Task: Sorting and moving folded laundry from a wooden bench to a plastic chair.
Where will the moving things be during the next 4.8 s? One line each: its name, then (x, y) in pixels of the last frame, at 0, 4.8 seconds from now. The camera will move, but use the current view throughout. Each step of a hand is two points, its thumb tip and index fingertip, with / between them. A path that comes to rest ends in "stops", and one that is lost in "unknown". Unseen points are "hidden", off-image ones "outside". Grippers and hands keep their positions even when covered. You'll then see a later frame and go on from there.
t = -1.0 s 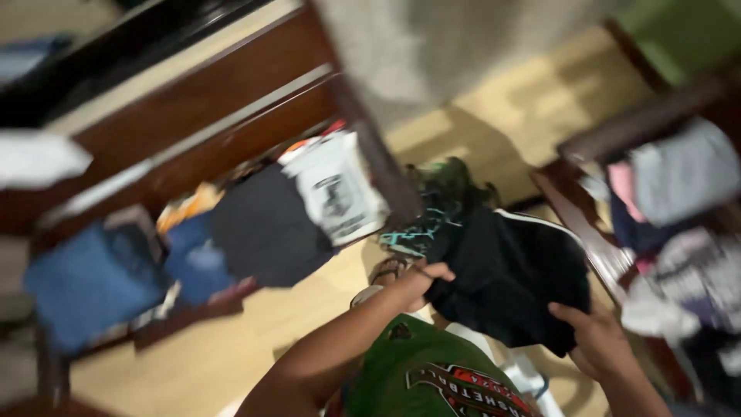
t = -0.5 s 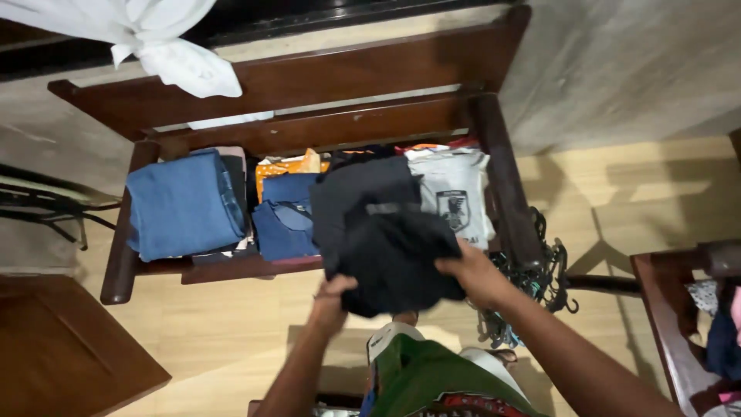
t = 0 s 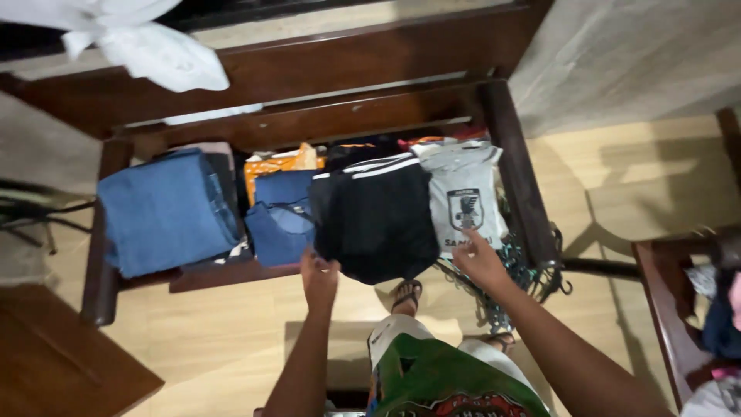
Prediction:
right hand: (457, 259)/(461, 242) outside

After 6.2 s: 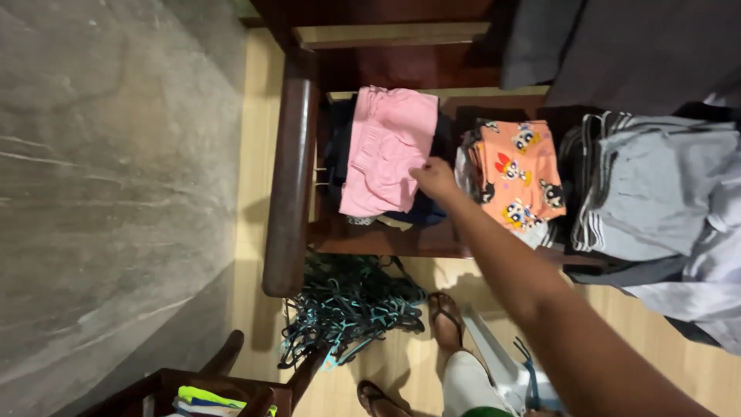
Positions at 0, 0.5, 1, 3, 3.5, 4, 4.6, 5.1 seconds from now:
light pink shorts: (388, 151) (386, 148) (596, 408) hidden hidden outside stops
flat folded charcoal garment: hidden (343, 149) (343, 149) (368, 170) (371, 182) (464, 264) outside outside
right hand: (411, 170)/(422, 168) (417, 156)/(414, 134) (607, 405)/(601, 355) (397, 186)/(414, 180) (393, 182)/(391, 160) (490, 314)/(474, 274) outside outside

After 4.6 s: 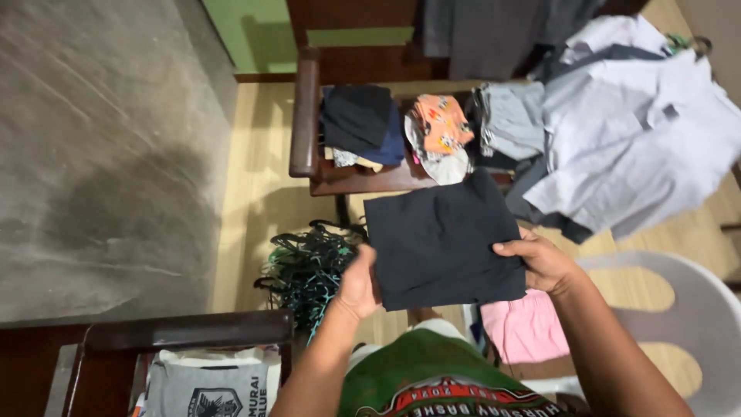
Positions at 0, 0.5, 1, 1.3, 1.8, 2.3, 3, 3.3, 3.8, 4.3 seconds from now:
flat folded charcoal garment: (442, 246) (458, 259) (464, 259) (471, 258) (514, 248) (399, 241) (399, 241) (448, 273) (518, 249) (613, 266)
left hand: (385, 255)/(401, 239) (400, 266)/(402, 245) (391, 249)/(405, 244) (409, 263)/(409, 237) (397, 228)/(420, 233) (370, 220)/(406, 216) (364, 218)/(403, 210) (374, 225)/(410, 217) (424, 212)/(437, 205) (380, 226)/(401, 232)
right hand: (499, 250)/(480, 230) (508, 256)/(487, 238) (504, 259)/(487, 239) (509, 260)/(493, 244) (477, 254)/(478, 223) (398, 316)/(374, 261) (400, 301)/(375, 259) (463, 270)/(445, 251) (567, 264)/(548, 239) (622, 275)/(620, 261)

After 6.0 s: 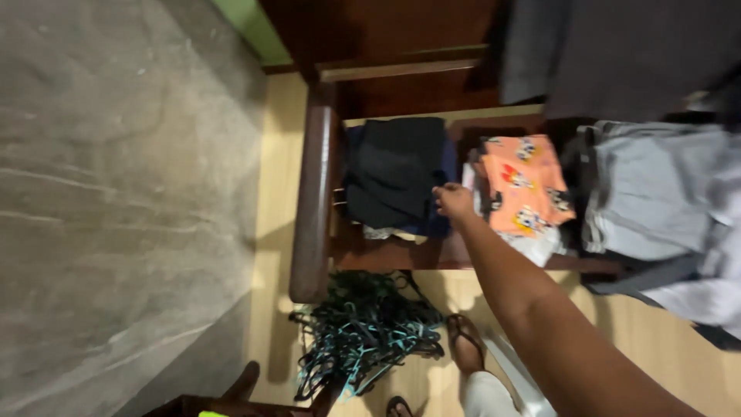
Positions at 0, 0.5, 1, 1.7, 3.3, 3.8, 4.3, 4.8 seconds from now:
plain black shorts: (395, 171) (407, 166) (535, 256) outside (695, 210) (695, 210) (695, 210) hidden
navy blue shorts: (445, 162) (445, 162) (445, 162) (445, 162) (414, 181) (440, 173) (422, 152) outside
right hand: (434, 187)/(443, 184) (423, 178)/(425, 160) (571, 281)/(552, 240) outside (456, 186)/(472, 186) (476, 172)/(474, 163) (442, 223)/(398, 171) outside

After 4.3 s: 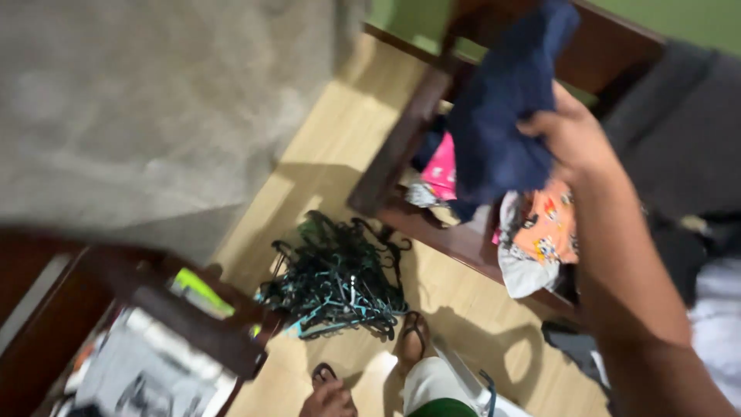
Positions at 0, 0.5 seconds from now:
navy blue shorts: (506, 116) outside
left hand: (341, 388)/(344, 382) outside
right hand: (533, 146)/(519, 92) outside

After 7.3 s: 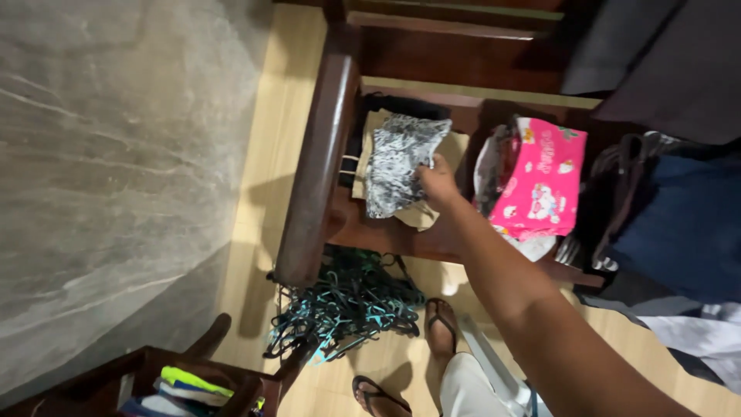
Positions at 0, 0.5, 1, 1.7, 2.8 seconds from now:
black-and-white speckled shorts: (401, 162) (505, 198) (478, 176) (520, 149) (520, 149)
beige drawstring shorts: (417, 213) (417, 213) (417, 213) (438, 68) hidden
right hand: (411, 173)/(412, 157) (524, 215)/(517, 179) (502, 191)/(517, 155) (518, 210)/(536, 178) (512, 234)/(490, 193)

